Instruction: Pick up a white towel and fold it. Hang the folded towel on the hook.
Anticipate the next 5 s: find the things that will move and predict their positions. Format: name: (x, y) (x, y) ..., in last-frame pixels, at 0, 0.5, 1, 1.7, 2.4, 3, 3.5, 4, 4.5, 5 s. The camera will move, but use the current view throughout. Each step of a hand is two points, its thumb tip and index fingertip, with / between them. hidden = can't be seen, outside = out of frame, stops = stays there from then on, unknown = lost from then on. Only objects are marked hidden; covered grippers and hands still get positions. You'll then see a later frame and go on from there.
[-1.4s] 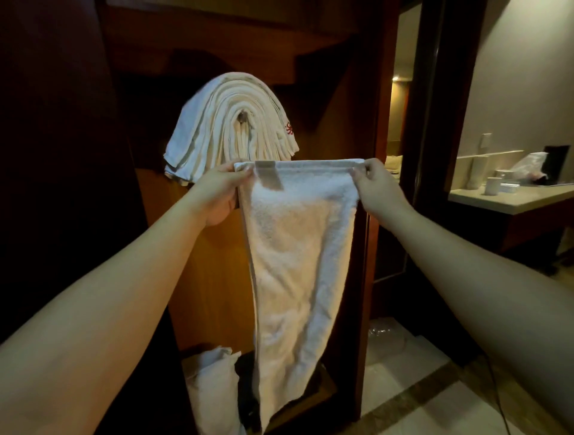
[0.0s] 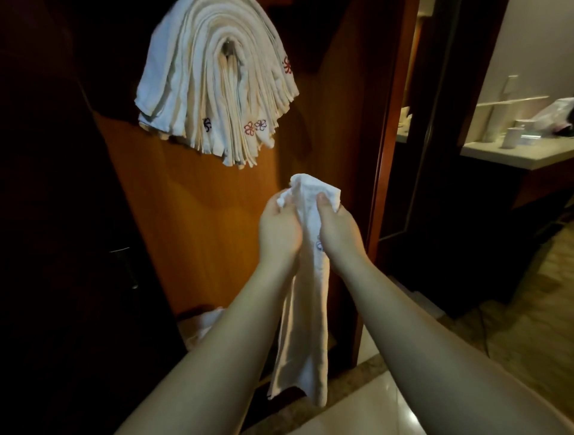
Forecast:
white towel: (307, 287) (312, 293) (298, 290) (322, 266) (307, 255) (312, 244) (293, 147) (282, 104) (259, 46) outside
left hand: (289, 195)/(297, 196) (318, 175)/(314, 196) (322, 169)/(322, 197) (309, 181)/(309, 172) (291, 129)/(275, 137) (271, 165)/(291, 191) (294, 178)/(318, 183) (239, 124)/(251, 134) (195, 33)/(206, 65) outside
right hand: (321, 190)/(309, 210) (292, 231)/(292, 209) (292, 203)/(290, 205) (331, 145)/(307, 152) (309, 252)/(298, 243) (324, 186)/(310, 192) (297, 107)/(301, 133) (320, 48)/(326, 72) (318, 30)/(312, 61) outside

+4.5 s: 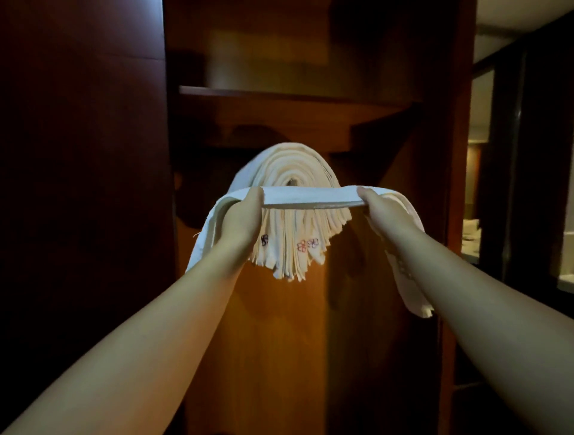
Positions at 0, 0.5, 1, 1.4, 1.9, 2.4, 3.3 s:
white towel: (309, 196) (288, 148) (289, 126) (290, 138) stops
left hand: (259, 190)/(263, 210) (244, 132)/(255, 153) (255, 111)/(255, 131) (261, 126)/(258, 147) (258, 152)/(254, 161) (208, 172)/(211, 171) (235, 178)/(249, 190)
right hand: (362, 185)/(357, 205) (325, 139)/(320, 153) (320, 113)/(321, 126) (321, 130)/(320, 142) (326, 145)/(328, 163) (347, 171)/(349, 167) (337, 179)/(326, 196)

